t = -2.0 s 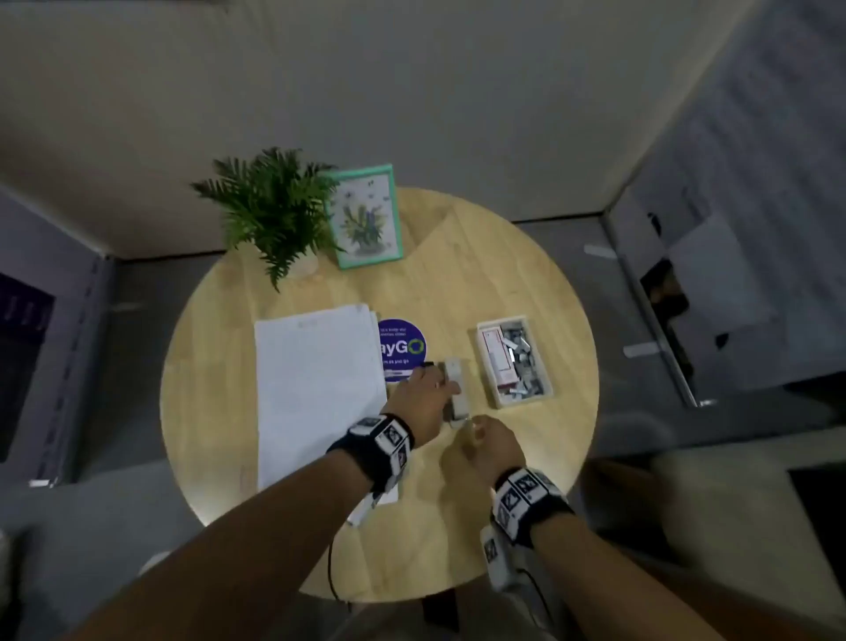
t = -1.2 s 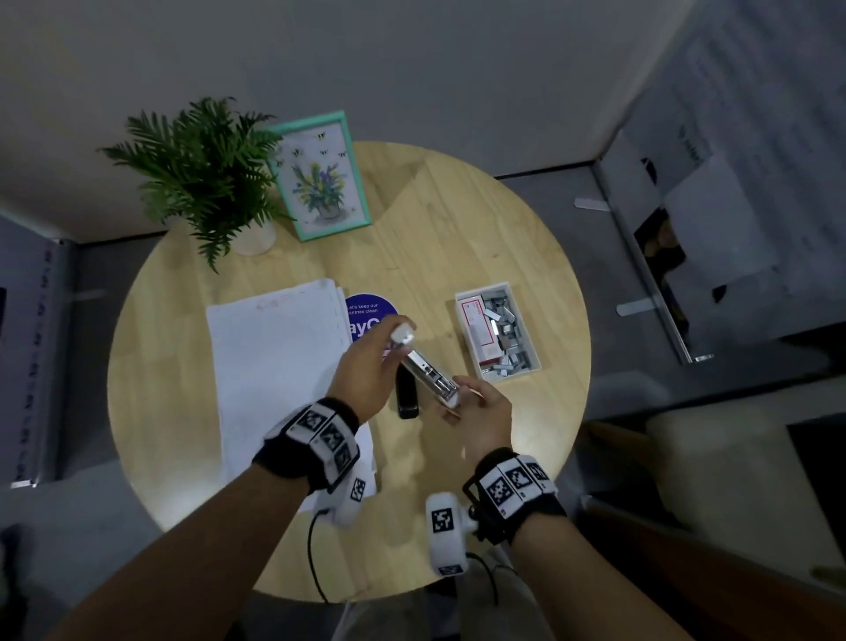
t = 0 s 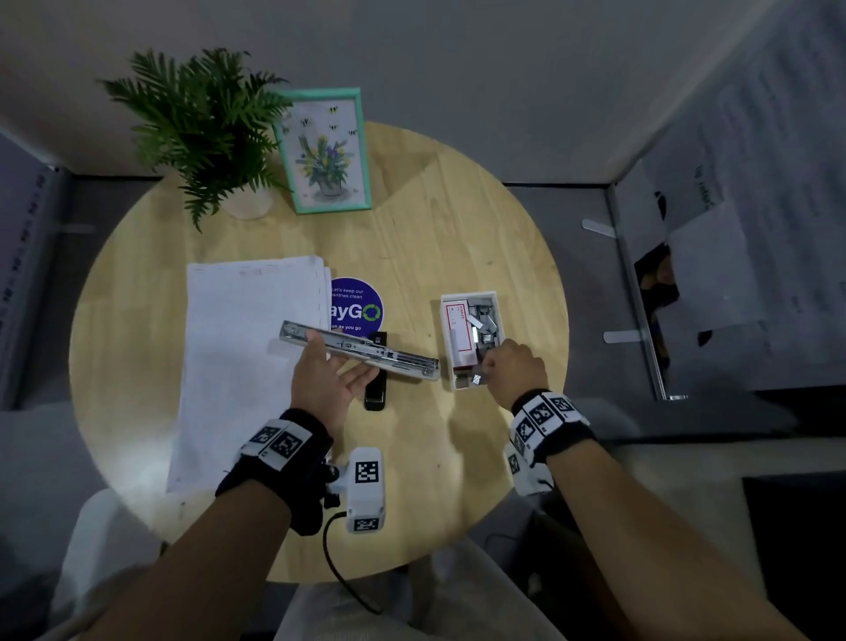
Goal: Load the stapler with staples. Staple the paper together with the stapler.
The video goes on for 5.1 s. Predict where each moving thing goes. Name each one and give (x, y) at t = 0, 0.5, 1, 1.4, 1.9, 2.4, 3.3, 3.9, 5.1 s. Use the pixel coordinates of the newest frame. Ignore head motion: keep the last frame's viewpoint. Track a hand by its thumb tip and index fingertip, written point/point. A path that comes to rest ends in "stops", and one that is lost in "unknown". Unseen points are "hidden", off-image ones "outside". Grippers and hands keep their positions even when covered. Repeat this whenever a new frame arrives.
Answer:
light grey stapler: (360, 349) (372, 348) (363, 346) (350, 344) (344, 344) (339, 349) (347, 348) (370, 421) (355, 400)
white paper sheets: (247, 365) (247, 365) (247, 365) (247, 365) (247, 365) (247, 365) (247, 365) (247, 365) (236, 389)
strip of staples: hidden (467, 341) (444, 340) (425, 347) (415, 347) (410, 351) hidden hidden hidden
left hand: (320, 330)/(345, 329) (322, 327)/(352, 324) (315, 325)/(348, 325) (307, 326)/(342, 324) (302, 331)/(339, 327) (297, 335)/(336, 331) (290, 334)/(318, 326) (355, 407)/(382, 374) (272, 326)/(267, 334)
right hand: (492, 368)/(490, 368) (474, 344)/(470, 341) (463, 347)/(445, 334) (433, 348)/(435, 343) (423, 346)/(424, 343) (415, 346)/(417, 347) (443, 333)/(415, 338) (345, 378)/(343, 401) (300, 410)/(332, 389)

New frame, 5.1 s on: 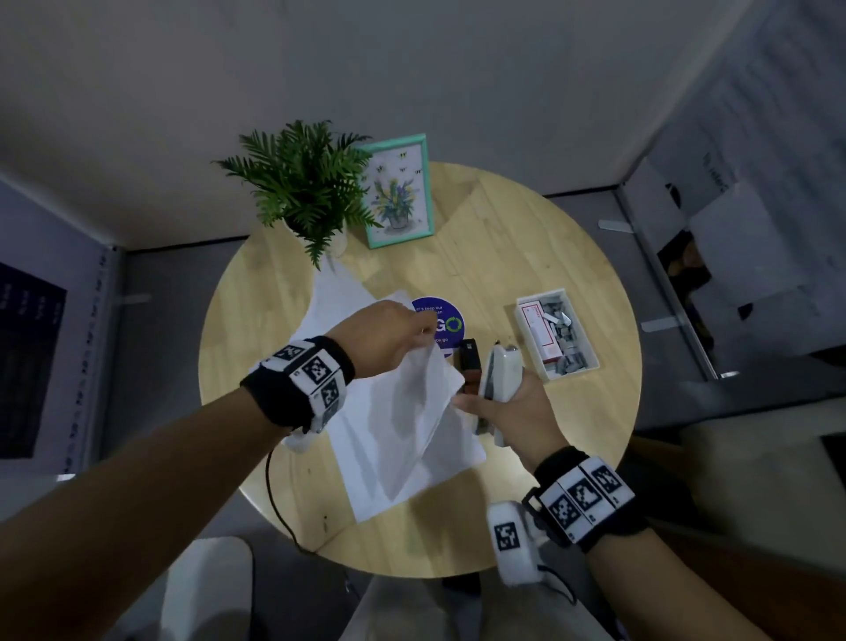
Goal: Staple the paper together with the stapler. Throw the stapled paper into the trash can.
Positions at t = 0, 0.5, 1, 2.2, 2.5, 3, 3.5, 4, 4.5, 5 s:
light grey stapler: (500, 386) (580, 289) (500, 278) (499, 294) (609, 310) (570, 382) (564, 380) (551, 376) (547, 345) (495, 356)
white paper sheets: (390, 394) (332, 430) (299, 473) (384, 460) (446, 428) (485, 343) (484, 339) (478, 333) (393, 422) (423, 460)
left hand: (413, 335)/(414, 341) (442, 332)/(429, 318) (458, 348)/(436, 345) (491, 385)/(435, 388) (451, 352)/(431, 354) (426, 357)/(463, 361) (429, 356)/(463, 360) (426, 350)/(458, 357) (397, 347)/(412, 345) (402, 375)/(405, 383)
right hand: (453, 402)/(469, 383) (584, 239)/(563, 264) (466, 233)/(491, 250) (481, 236)/(498, 283) (580, 258)/(587, 275) (517, 347)/(538, 341) (494, 364)/(541, 350) (491, 355)/(533, 354) (537, 324)/(550, 312) (505, 357)/(509, 358)

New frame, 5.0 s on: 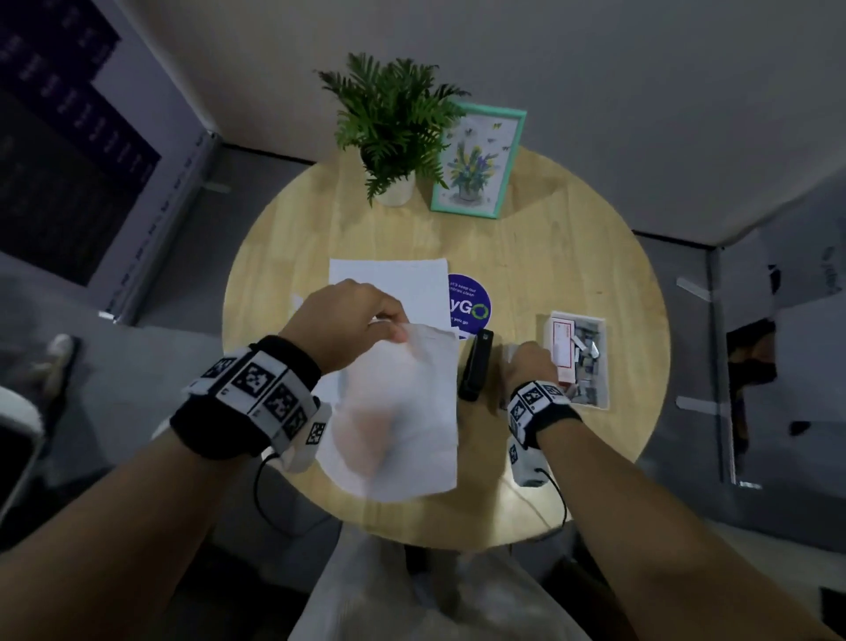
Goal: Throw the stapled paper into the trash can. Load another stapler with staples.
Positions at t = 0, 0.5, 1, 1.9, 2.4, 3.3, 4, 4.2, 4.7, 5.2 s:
light grey stapler: (508, 357) (510, 370) (512, 383) stops
black stapler: (476, 365) (476, 365) (476, 365) (476, 365) (476, 365) (477, 376) (492, 337) (507, 327) (488, 337) (468, 357)
white paper sheets: (390, 412) (379, 367) (197, 276) (189, 338) (231, 339) hidden hidden hidden hidden hidden
left hand: (403, 327)/(403, 336) (369, 300)/(364, 300) (59, 244)/(53, 243) (139, 313)/(149, 312) (191, 323)/(202, 310) (470, 363)/(498, 360) (464, 330)/(485, 312) (484, 325)/(501, 305) (467, 304)/(461, 301) (501, 364)/(486, 318)
right hand: (516, 360)/(519, 364) (395, 300)/(422, 316) (288, 176)/(274, 176) (344, 340)/(352, 303) (337, 335)/(350, 301) (478, 422)/(467, 416) (530, 361)/(528, 346) (555, 344)/(543, 330) (566, 390)/(556, 371) (563, 398)/(557, 389)

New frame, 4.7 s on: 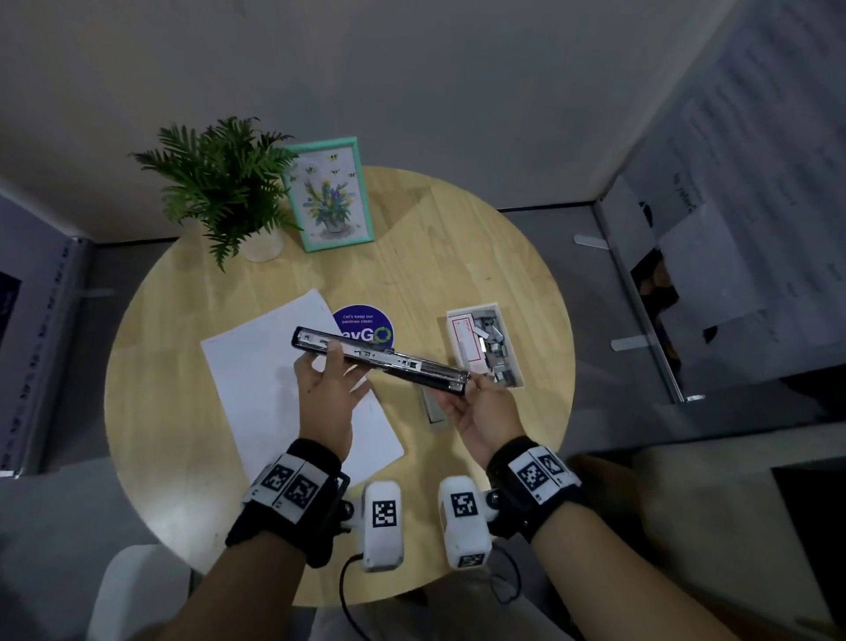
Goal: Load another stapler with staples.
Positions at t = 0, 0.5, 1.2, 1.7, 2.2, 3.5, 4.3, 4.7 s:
black stapler: (379, 361) (369, 387) (352, 389) (359, 380) (364, 354) (363, 350) (357, 359) (353, 358)
strip of staples: hidden hidden hidden (486, 351) (454, 329) (413, 345) (410, 352) hidden
left hand: (334, 339)/(332, 338) (393, 385)/(365, 345) (379, 385)/(350, 348) (386, 372)/(356, 338) (391, 349)/(360, 310) (390, 346)/(356, 306) (385, 354)/(350, 314) (373, 353)/(338, 312)
right hand: (468, 386)/(451, 372) (470, 394)/(459, 388) (493, 376)/(497, 366) (494, 355)/(499, 357) (461, 334)/(459, 321) (421, 344)/(416, 339) (417, 357)/(409, 346) (472, 328)/(461, 324)

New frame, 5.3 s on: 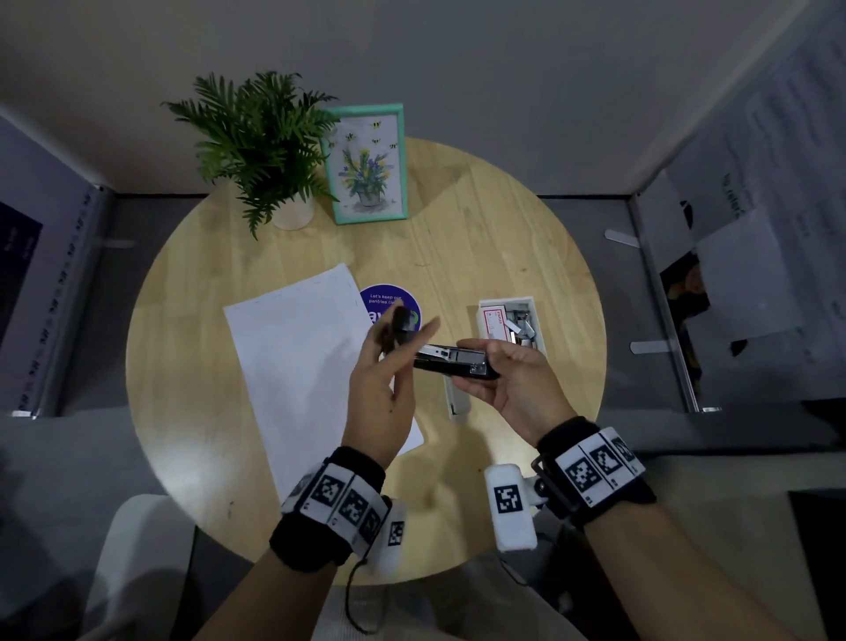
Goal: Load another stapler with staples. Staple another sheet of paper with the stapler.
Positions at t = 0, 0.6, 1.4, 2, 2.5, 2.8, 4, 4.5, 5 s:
black stapler: (443, 355) (445, 379) (486, 366) (468, 245) (442, 274) (448, 276) (486, 360) (484, 350) (478, 339)
white paper sheets: (311, 377) (311, 377) (307, 390) (338, 456) (330, 464) (337, 475) (387, 374) (407, 360) (427, 320)
left hand: (400, 353)/(428, 317) (414, 381)/(432, 395) (390, 401)/(388, 393) (412, 336)/(392, 334) (410, 349)/(382, 357) (418, 352)/(376, 364) (367, 347)/(387, 347) (384, 346)/(405, 347) (391, 333)/(403, 336)
right hand: (488, 343)/(460, 350) (450, 368)/(431, 378) (481, 381)/(483, 360) (443, 225)/(469, 208) (409, 251)/(433, 244) (426, 236)/(448, 260) (472, 290)/(463, 312) (439, 339)/(477, 332) (444, 320)/(484, 333)

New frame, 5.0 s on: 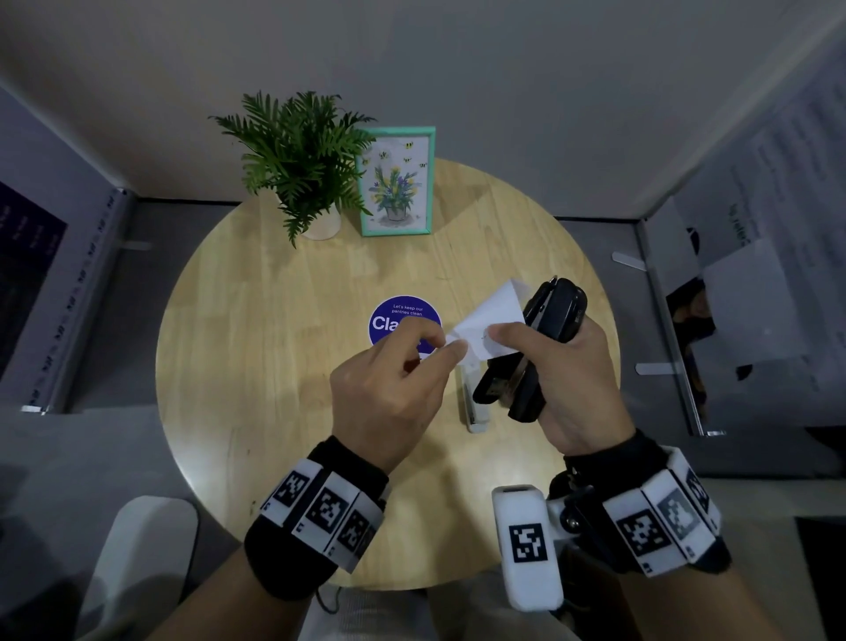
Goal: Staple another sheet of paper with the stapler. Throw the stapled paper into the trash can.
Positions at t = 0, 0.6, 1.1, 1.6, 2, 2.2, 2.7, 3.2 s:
black stapler: (534, 346) (489, 344) (455, 347) (423, 374) hidden hidden hidden (354, 385)
white paper sheets: (482, 328) (456, 329) (387, 345) (254, 432) (112, 388) (82, 382) (14, 319) (6, 411)
left hand: (437, 340)/(449, 343) (412, 345)/(422, 344) (357, 338)/(371, 338) (243, 353)/(260, 349) (89, 324)/(91, 324) (7, 329)/outside outside outside
right hand: (488, 329)/(531, 342) (445, 337)/(480, 327) (445, 316)/(448, 321) (417, 396)/(429, 383) (170, 367)/(176, 306) (147, 305)/(132, 314) (127, 274)/(104, 270) (224, 387)/(238, 317)

